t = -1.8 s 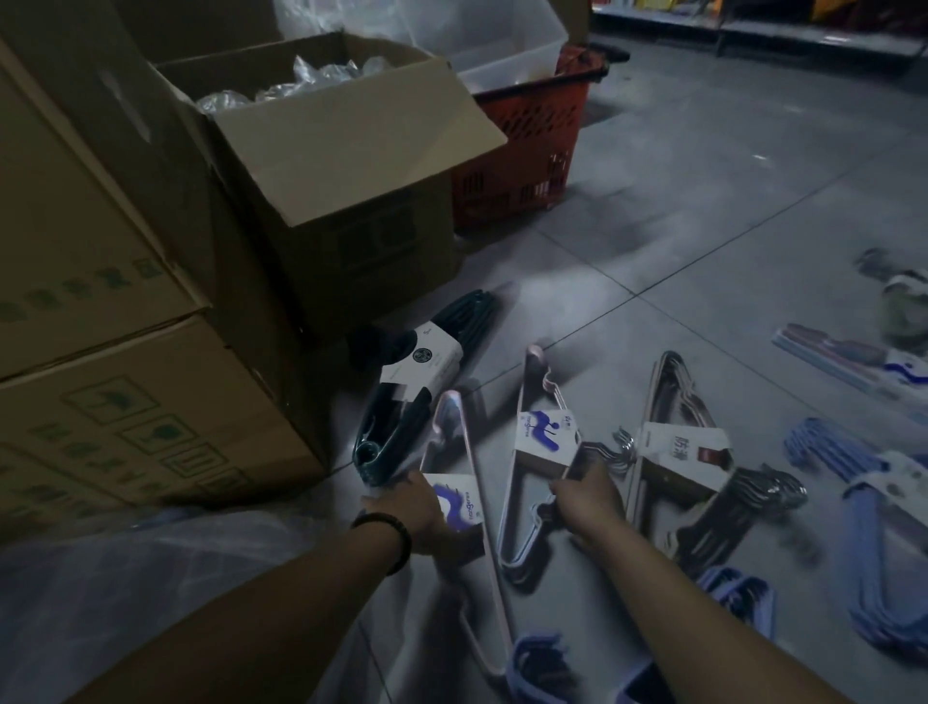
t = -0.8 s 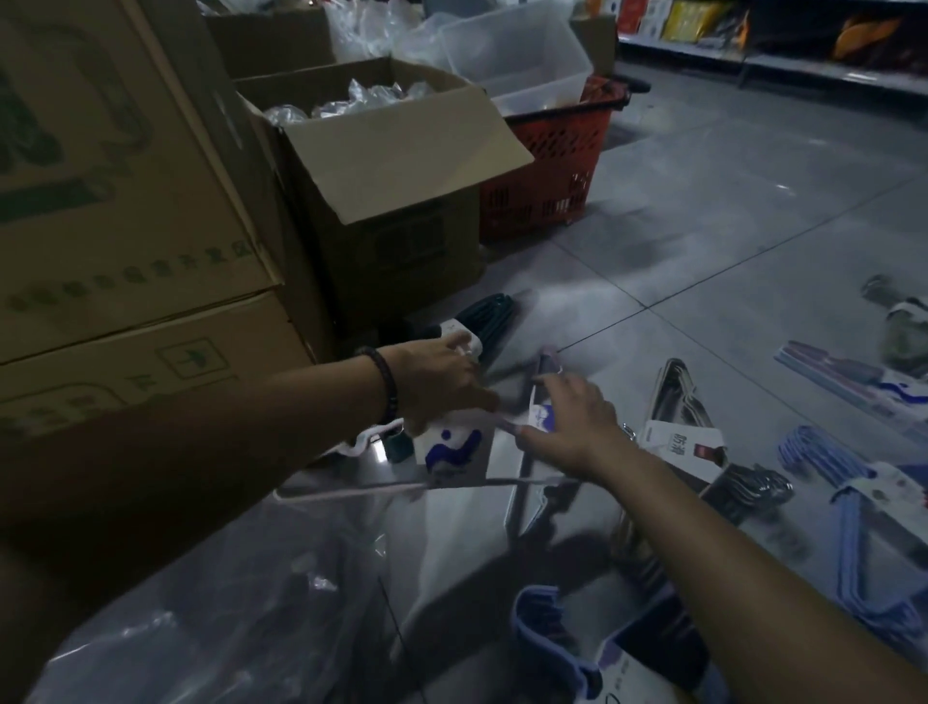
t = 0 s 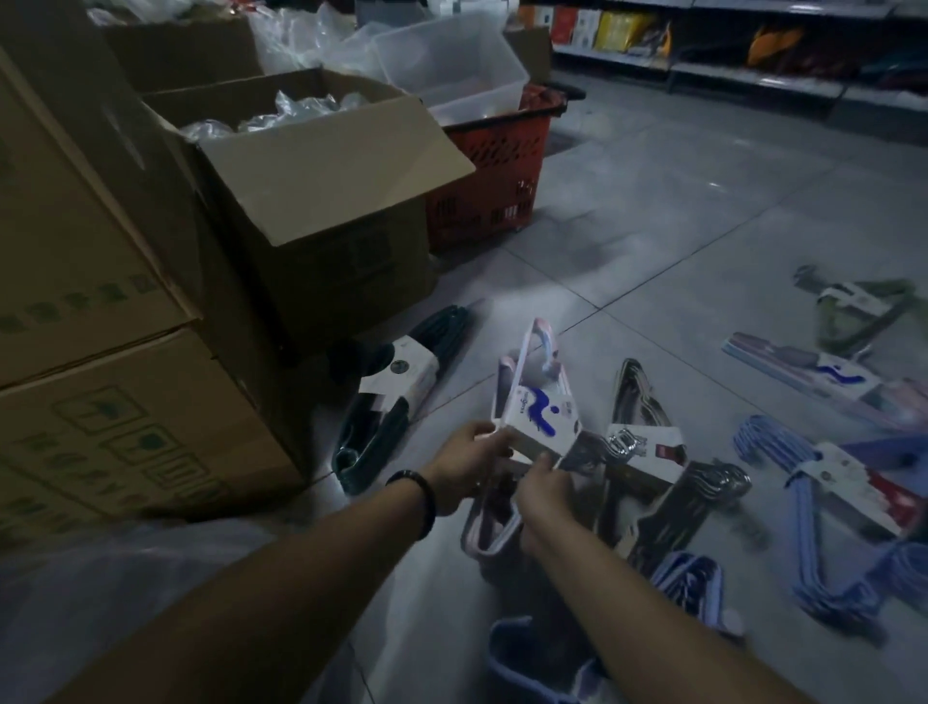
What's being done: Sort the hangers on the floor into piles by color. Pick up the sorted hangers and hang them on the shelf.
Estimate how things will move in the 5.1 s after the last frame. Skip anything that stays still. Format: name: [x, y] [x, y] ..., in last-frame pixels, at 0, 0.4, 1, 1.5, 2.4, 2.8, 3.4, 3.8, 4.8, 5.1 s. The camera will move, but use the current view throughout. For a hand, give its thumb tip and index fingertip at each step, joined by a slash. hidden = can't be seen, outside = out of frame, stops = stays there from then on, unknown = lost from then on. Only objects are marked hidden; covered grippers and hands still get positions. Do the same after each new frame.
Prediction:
pink hanger bundle with blue-logo label: [534, 421] [527, 420] [516, 438] [518, 438] [517, 431] stops
left hand: [522, 440]/[510, 439] [525, 462]/[506, 422] [509, 481]/[491, 455] [509, 465]/[489, 448] unknown
right hand: [545, 455]/[527, 476] [541, 455]/[529, 480] [526, 471]/[535, 462] [559, 462]/[558, 454] unknown

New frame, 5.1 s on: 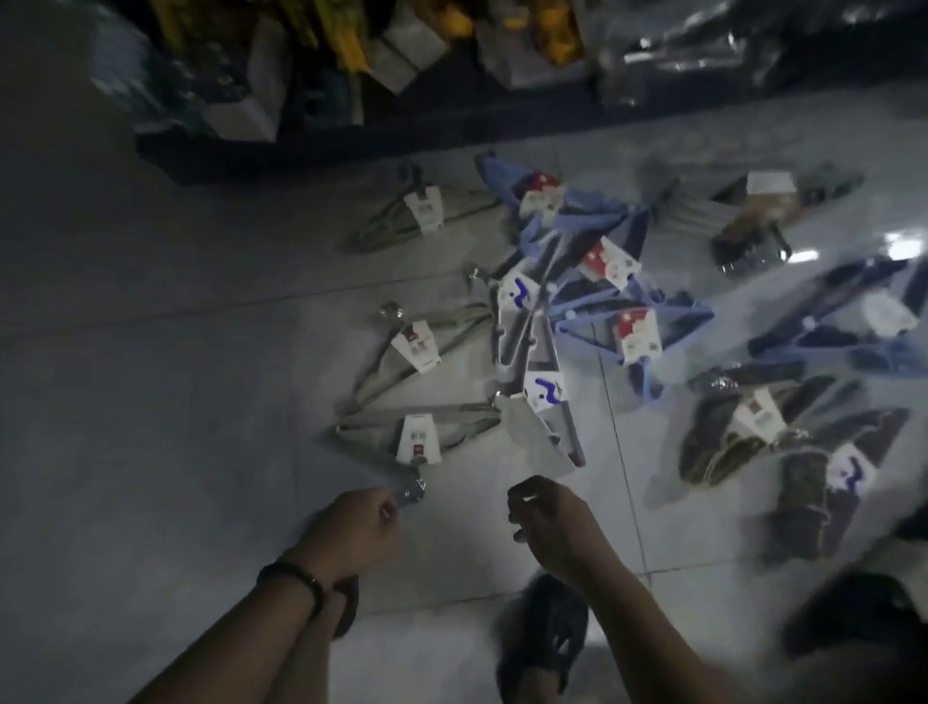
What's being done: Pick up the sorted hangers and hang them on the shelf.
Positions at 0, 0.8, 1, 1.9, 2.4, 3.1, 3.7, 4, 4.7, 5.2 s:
green hanger bundle: [419, 435] [419, 436] [425, 439] [663, 490] [651, 468] stops
green hanger bundle: [418, 347] [418, 347] [418, 347] [418, 347] [418, 347] [425, 345] [425, 337] [437, 302] [684, 435] [687, 452]
left hand: [396, 514]/[391, 522] [414, 467]/[430, 419] [410, 471]/[437, 427] [627, 481]/[629, 458] [612, 445]/[627, 434] [430, 367]/[422, 356] [398, 344]/[388, 352] [403, 316]/[395, 322] [640, 452]/[621, 453] [640, 418]/[634, 428]
right hand: [511, 495]/[505, 496] [467, 447]/[468, 430] [475, 445]/[477, 435] [667, 523]/[647, 531] [658, 503]/[658, 492] [504, 396]/[506, 389] [463, 399]/[466, 392] [477, 389]/[481, 379] [663, 471]/[668, 450] [674, 496]/[683, 473]

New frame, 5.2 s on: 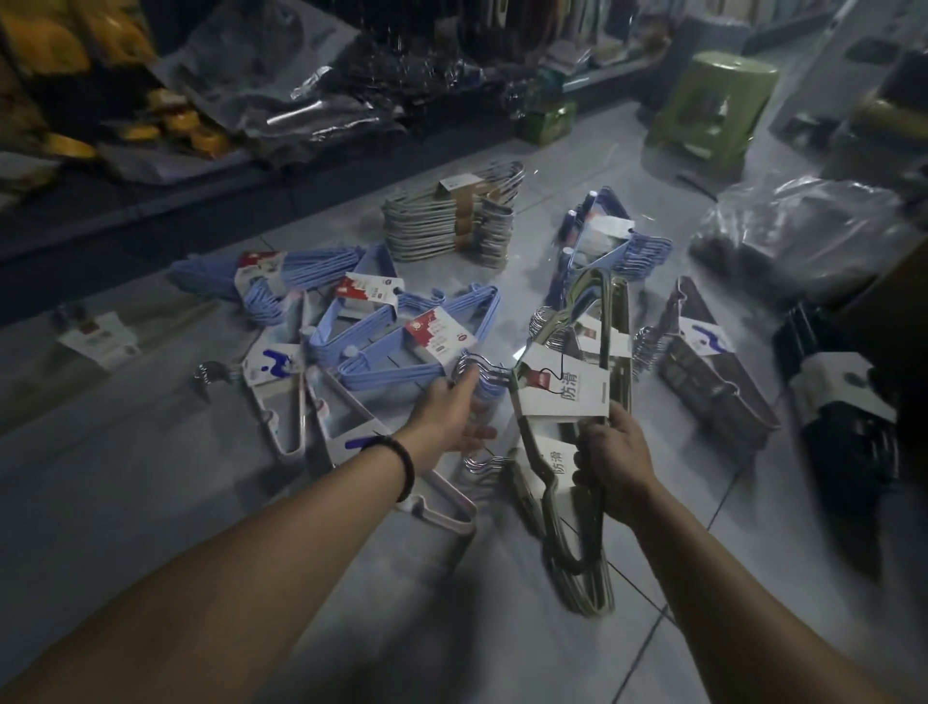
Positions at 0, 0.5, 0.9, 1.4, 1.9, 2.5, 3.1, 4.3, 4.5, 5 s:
green hanger bundle: [563, 386] [570, 396] [533, 395] [508, 379] [523, 360] [578, 430] [567, 453] hidden hidden hidden
green hanger bundle: [102, 341] [102, 341] [102, 341] [102, 341] [102, 341] [102, 341] [102, 341] [102, 341] [108, 346] [61, 337]
left hand: [475, 364]/[484, 392] [482, 382]/[490, 396] [478, 302]/[486, 320] [472, 263]/[480, 280] [440, 284]/[452, 300] [492, 417]/[504, 420] [477, 431]/[484, 427] [25, 397]/[10, 398] [63, 400]/[13, 384] [44, 402]/[15, 402]
right hand: [591, 442]/[576, 407] [588, 449]/[575, 429] [605, 344]/[621, 375] [608, 371]/[636, 332] [568, 428]/[594, 430] [568, 570]/[594, 565] [578, 535]/[595, 535] [246, 410]/[260, 397] [181, 385]/[197, 373] [139, 361]/[152, 357]

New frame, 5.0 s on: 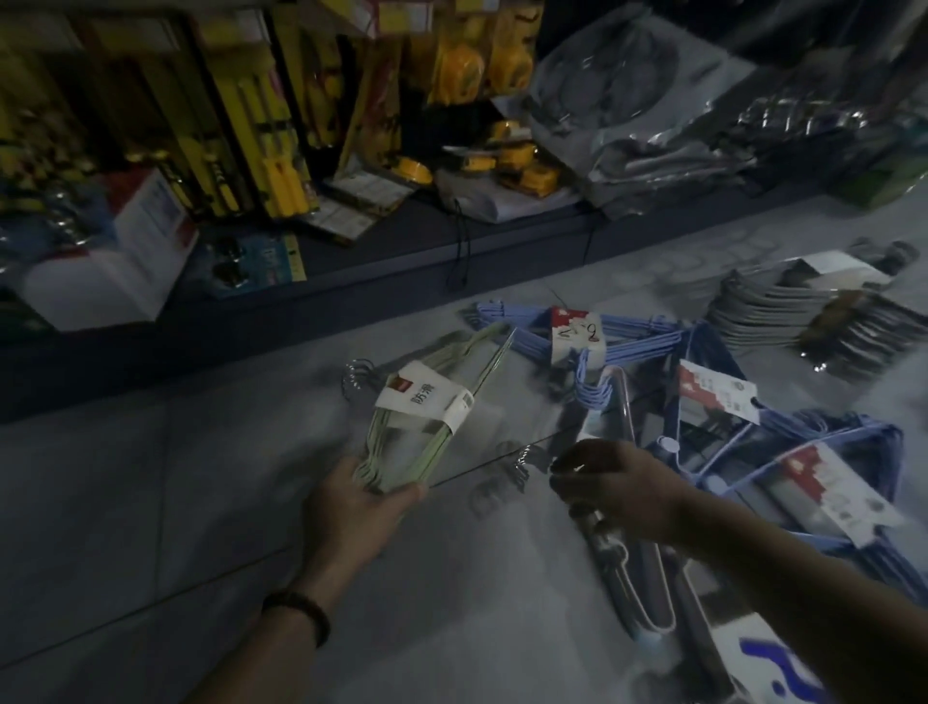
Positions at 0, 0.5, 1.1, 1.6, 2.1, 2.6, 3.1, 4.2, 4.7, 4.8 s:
green hanger bundle: [426, 399] outside outside outside outside outside stops
pink hanger bundle with blue-logo label: [768, 660] [768, 660] [768, 660] [768, 660] [768, 660] [768, 660] [757, 662] outside outside outside
left hand: [424, 489]/[395, 479] outside outside outside outside outside/[897, 577] [656, 607]/[652, 586] outside outside outside
right hand: [554, 484]/[553, 473] outside outside outside outside outside outside/[826, 695] outside outside outside

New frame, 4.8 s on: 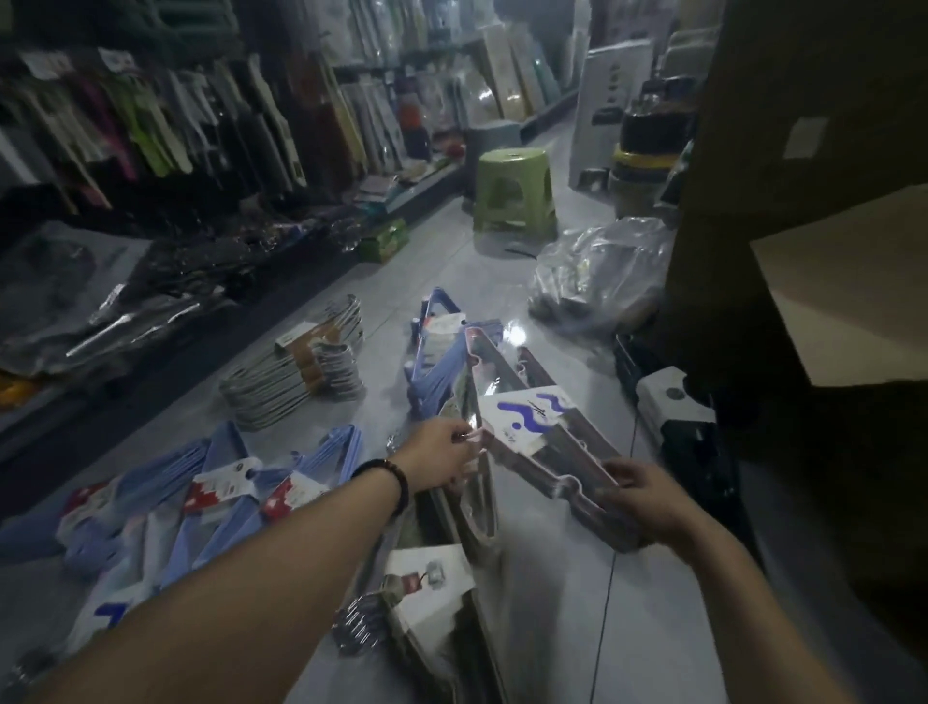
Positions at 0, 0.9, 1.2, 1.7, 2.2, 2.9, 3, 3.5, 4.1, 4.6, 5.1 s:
pink hanger bundle with blue-logo label: [518, 418] [562, 370] [547, 390] [545, 389] [545, 389] [545, 389] [545, 389] [545, 389] [545, 389] [545, 389] hidden
pink and pastel hanger bundle with blue-logo label: [109, 615] [109, 615] [109, 615] [109, 615] [109, 615] [112, 623] [108, 632] [69, 630] [186, 446] [439, 356] [569, 356]
left hand: [474, 442]/[476, 454] [523, 385]/[532, 389] [506, 408]/[519, 405] [495, 424]/[478, 405] [240, 511]/[218, 526] [31, 698]/[45, 662] [45, 701]/[46, 685] outside/[16, 685] [148, 502]/[168, 484] [398, 393]/[399, 397] [533, 421]/[531, 370]
right hand: [600, 496]/[592, 483] [626, 431]/[629, 429] [598, 450]/[606, 442] [573, 467]/[589, 439] [358, 539]/[367, 520] [135, 666]/[159, 646] outside/[167, 668] [122, 656]/[127, 675] [262, 445]/[239, 454] [543, 413]/[524, 416] [648, 422]/[636, 415]

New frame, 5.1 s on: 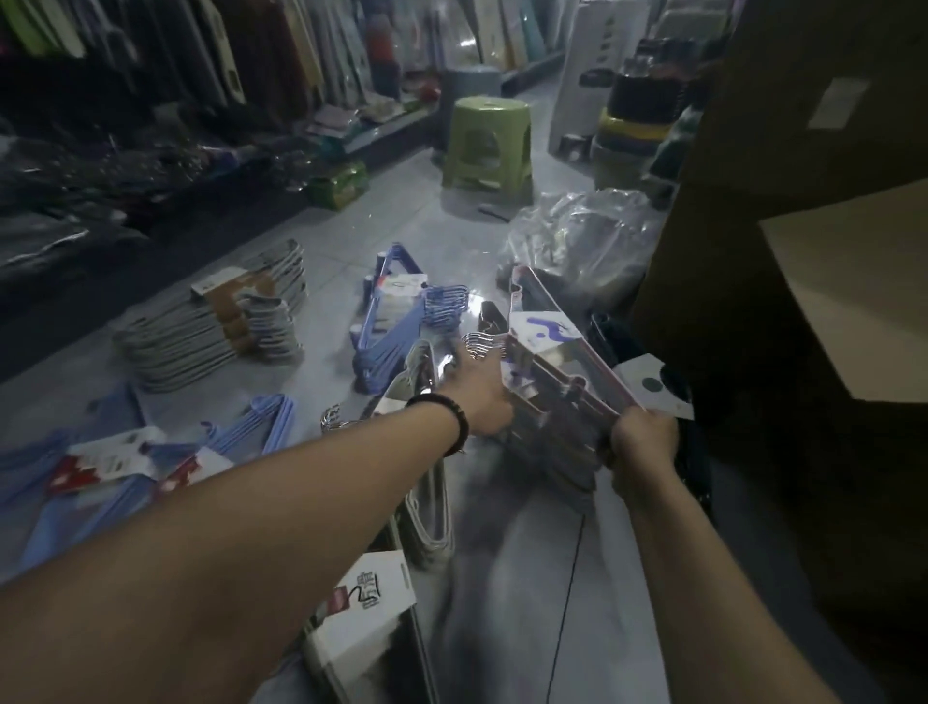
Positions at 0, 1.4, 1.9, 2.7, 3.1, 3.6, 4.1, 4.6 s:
pink and pastel hanger bundle with blue-logo label: [547, 334] [498, 358] stops
blue hanger bundle with red-white label: [196, 470] [196, 470] [189, 494] [173, 506] [139, 503] [151, 492] [132, 502] [132, 502]
blue hanger bundle with red-white label: [107, 460] [107, 460] [107, 460] [107, 460] [107, 460] [103, 461] [43, 373] [63, 398]
left hand: [500, 408]/[502, 347] [63, 504]/[64, 508] [123, 530]/[143, 508] [130, 536]/[128, 517] [128, 489]/[125, 485] [52, 558]/[62, 548] outside outside
right hand: [632, 418]/[618, 409] [204, 535]/[222, 533] [201, 515]/[244, 521] [240, 536]/[253, 524] [138, 450]/[135, 439] [103, 609]/[148, 517] [91, 644]/[148, 603] [99, 456]/[120, 465]

